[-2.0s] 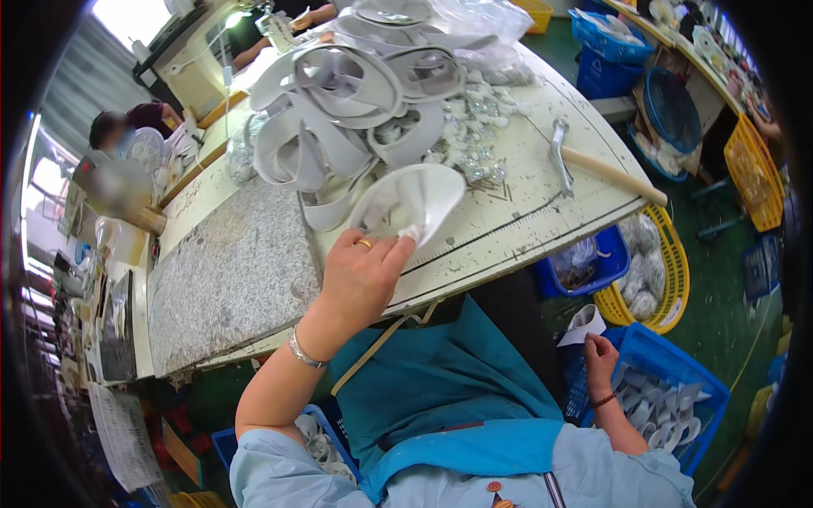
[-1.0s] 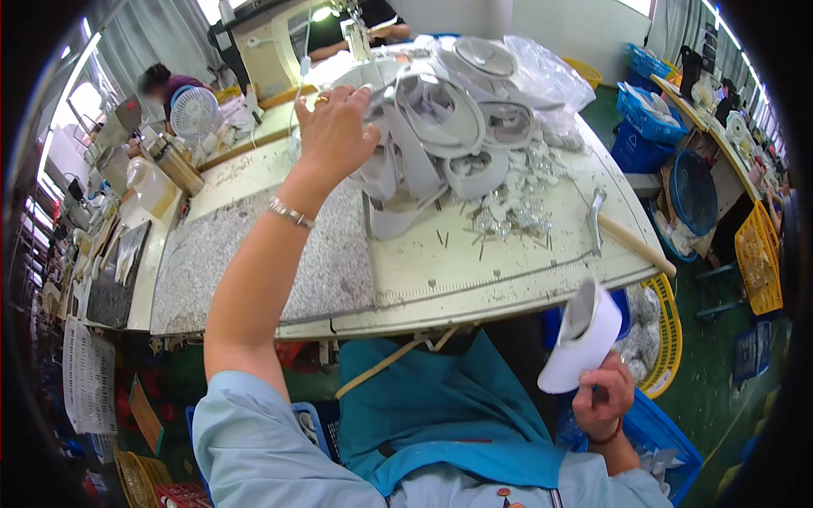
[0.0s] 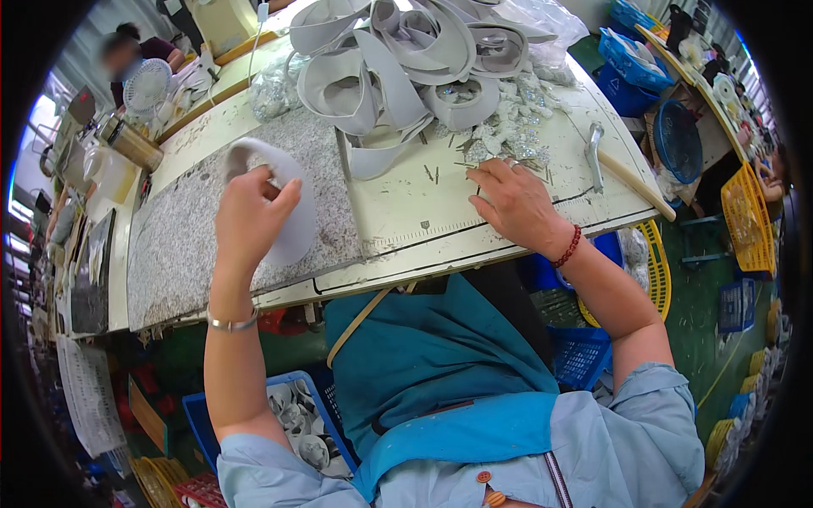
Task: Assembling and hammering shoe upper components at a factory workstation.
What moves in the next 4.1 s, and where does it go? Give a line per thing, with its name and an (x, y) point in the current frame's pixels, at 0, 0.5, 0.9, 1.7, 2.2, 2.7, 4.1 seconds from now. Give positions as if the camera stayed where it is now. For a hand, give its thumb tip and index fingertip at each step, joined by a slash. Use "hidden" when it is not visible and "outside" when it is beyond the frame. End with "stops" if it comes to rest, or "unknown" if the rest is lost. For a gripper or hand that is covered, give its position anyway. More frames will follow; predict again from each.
light grey shoe upper: (271, 197) (294, 197) stops
sparkly white bow: hidden hidden (497, 161) (446, 179) (446, 209) (446, 216) (444, 237)
small metal pin: hidden hidden hidden (525, 242) (499, 222) (468, 218) hidden
left hand: (297, 184)/(284, 187) (397, 212)/(393, 191) (488, 172)/(490, 155) (443, 181)/(452, 180) (436, 210)/(450, 201) (436, 220)/(446, 209) (440, 239)/(453, 234)
right hand: (478, 199)/(474, 180) (502, 240)/(497, 202) (515, 262)/(508, 228) (532, 251)/(529, 243) (507, 228)/(502, 215) (470, 224)/(473, 212) (463, 234)/(459, 223)

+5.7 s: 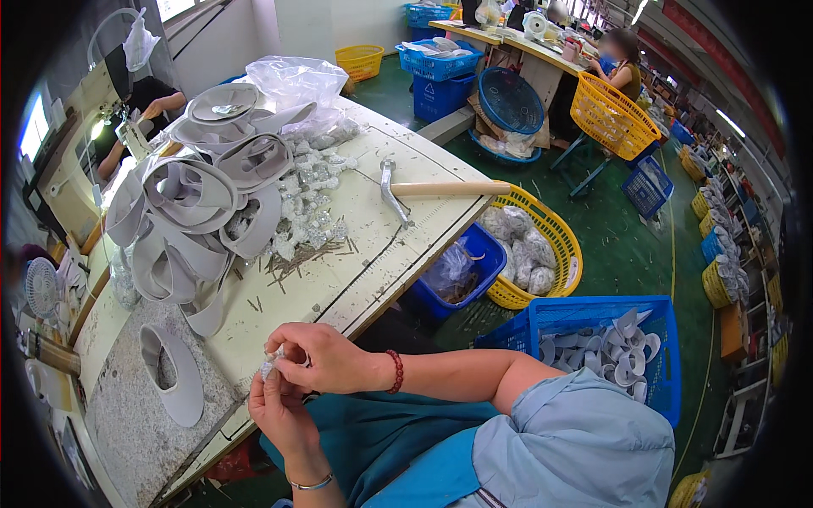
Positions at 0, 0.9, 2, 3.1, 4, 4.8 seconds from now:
light grey shoe upper: (171, 373) (161, 387) (217, 402) (325, 429) (348, 431) (352, 425)
sparkly white bow: (272, 363) (286, 373) (299, 393) (345, 462) (349, 434) (356, 423)
left hand: (268, 370)/(278, 362) (184, 402)/(163, 375) (256, 425)/(209, 395) (333, 464)/(318, 425) (323, 433)/(307, 410) (352, 433)/(343, 425)
right hand: (284, 365)/(278, 357) (293, 364)/(288, 358) (303, 389)/(298, 385) (348, 449)/(341, 446) (357, 431)/(348, 427) (348, 416)/(351, 405)

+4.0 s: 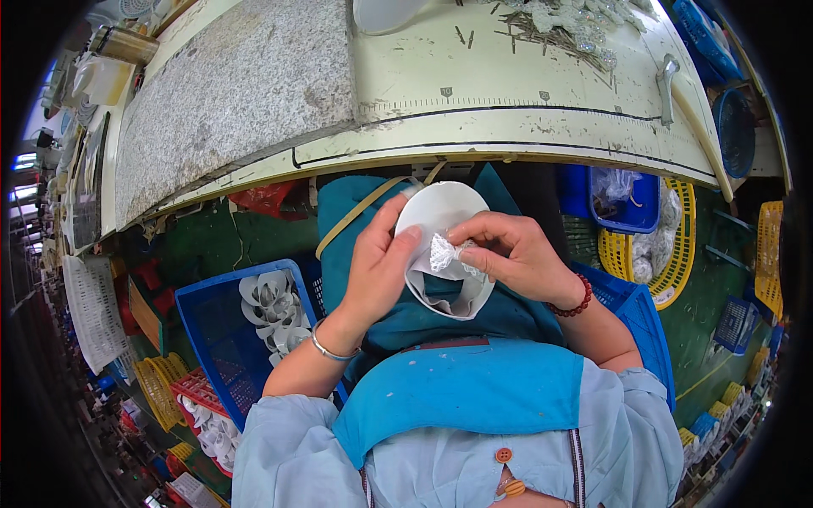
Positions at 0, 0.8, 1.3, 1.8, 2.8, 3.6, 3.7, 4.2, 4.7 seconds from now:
light grey shoe upper: (447, 248) (460, 246) (460, 254) (462, 256) (466, 223) (476, 208) (476, 206) (471, 217) (467, 214)
sparkly white bow: (450, 254) (468, 248) (471, 245) (471, 243) (469, 233) (474, 229) (478, 224) (466, 226) (468, 224)
left hand: (421, 230)/(420, 191) (451, 254)/(450, 238) (452, 252)/(451, 243) (454, 249)/(454, 235) (446, 248)/(454, 235) (451, 255)/(456, 220) (455, 250)/(459, 214) (444, 242)/(456, 226) (454, 238)/(450, 205)
right hand: (463, 258)/(454, 244) (472, 235)/(481, 225) (469, 258)/(466, 237) (472, 246)/(479, 237) (463, 237)/(474, 230) (459, 224)/(472, 220) (462, 226)/(470, 212) (471, 232)/(472, 216) (474, 225)/(474, 215)

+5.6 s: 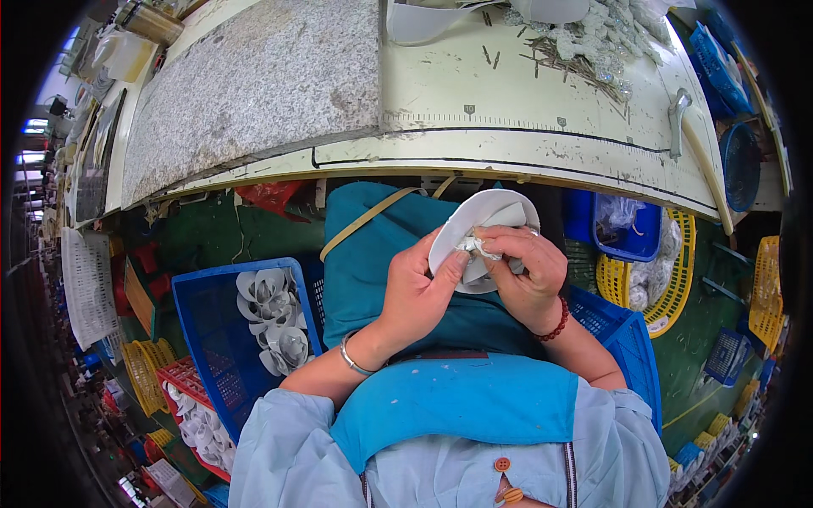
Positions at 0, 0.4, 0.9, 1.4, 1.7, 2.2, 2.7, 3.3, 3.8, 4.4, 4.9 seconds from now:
light grey shoe upper: (483, 236) (484, 239) (486, 244) (487, 250) (491, 250) (487, 254) (417, 214) (308, 81) (304, 77) (308, 79) (312, 74)
sparkly white bow: (478, 245) (479, 248) (493, 248) (500, 254) (504, 257) (471, 232) (423, 198) hidden hidden hidden hidden
left hand: (467, 256)/(471, 231) (470, 258)/(471, 236) (480, 264)/(478, 222) (478, 261)/(484, 228) (480, 256)/(489, 225) (482, 265)/(484, 234) (388, 211)/(394, 170) (320, 145)/(305, 87) (323, 135)/(303, 98) (322, 133)/(311, 96) (314, 129)/(300, 97)
right hand: (485, 249)/(491, 245) (485, 252)/(491, 248) (490, 254)/(499, 246) (495, 249)/(506, 245) (497, 248)/(520, 238) (484, 250)/(508, 241) (640, 172)/(654, 151) (577, 127)/(577, 101) (326, 87)/(338, 81) (341, 87)/(355, 84) (321, 97)/(343, 89)

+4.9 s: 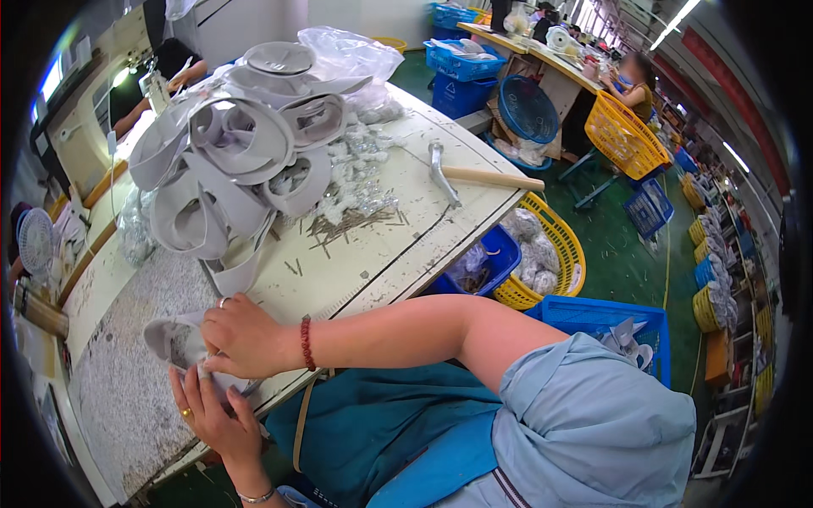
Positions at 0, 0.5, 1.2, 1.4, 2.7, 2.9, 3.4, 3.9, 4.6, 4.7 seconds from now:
hammer with wooden handle: (475, 177) (475, 177) (482, 177) (467, 175) (268, 316) (268, 317) (243, 310) (227, 305) (250, 306) (249, 308)
left hand: (226, 389)/(200, 371) (222, 394)/(196, 373) (234, 384)/(203, 356) (230, 388)/(201, 358) (237, 381)/(206, 353) stops
right hand: (213, 363)/(223, 349) (208, 359)/(216, 349) (474, 178)/(467, 164) (457, 178)/(453, 171) (230, 304)/(251, 322) (230, 310)/(257, 320) (232, 323)/(239, 306) (220, 319)/(227, 298) (238, 330)/(238, 311) (236, 331)/(238, 311)

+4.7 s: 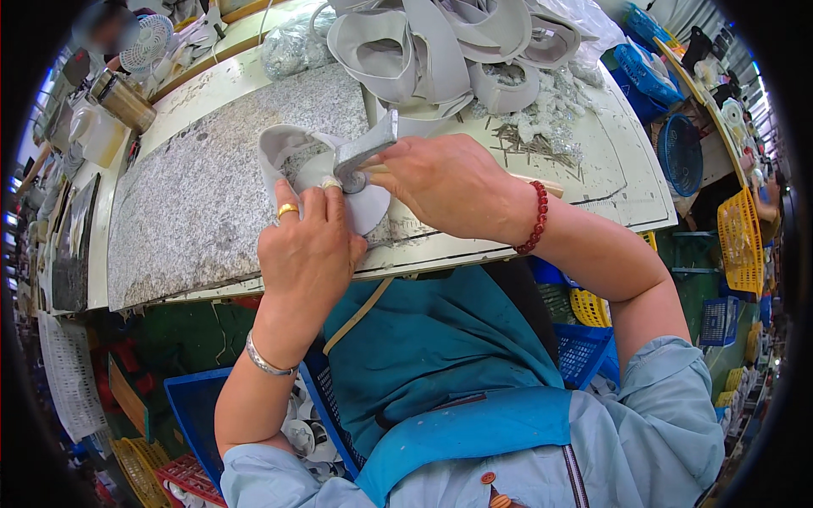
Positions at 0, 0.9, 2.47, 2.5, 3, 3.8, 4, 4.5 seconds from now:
light grey shoe upper: (323, 177) (324, 175) (175, 162) stops
light grey shoe upper: (419, 121) (419, 121) (419, 121) (419, 121) (434, 127) (380, 162) stops
hammer with wooden handle: (423, 165) (406, 145) (635, 189) (642, 190) (646, 191) (655, 190) stops
left hand: (341, 231)/(327, 193) (341, 228)/(315, 189) (232, 161)/(215, 126) (242, 153)/(229, 118) (408, 144)/(395, 151) (244, 166)/(234, 141) (413, 190)/(418, 149) (557, 160)/(556, 151)
right hand: (382, 183)/(393, 165) (370, 159)/(373, 145) (604, 181)/(607, 174) (621, 178)/(624, 170) (629, 176)/(632, 164) (576, 171)/(578, 155) (585, 178)/(583, 167) (583, 187)/(585, 185)

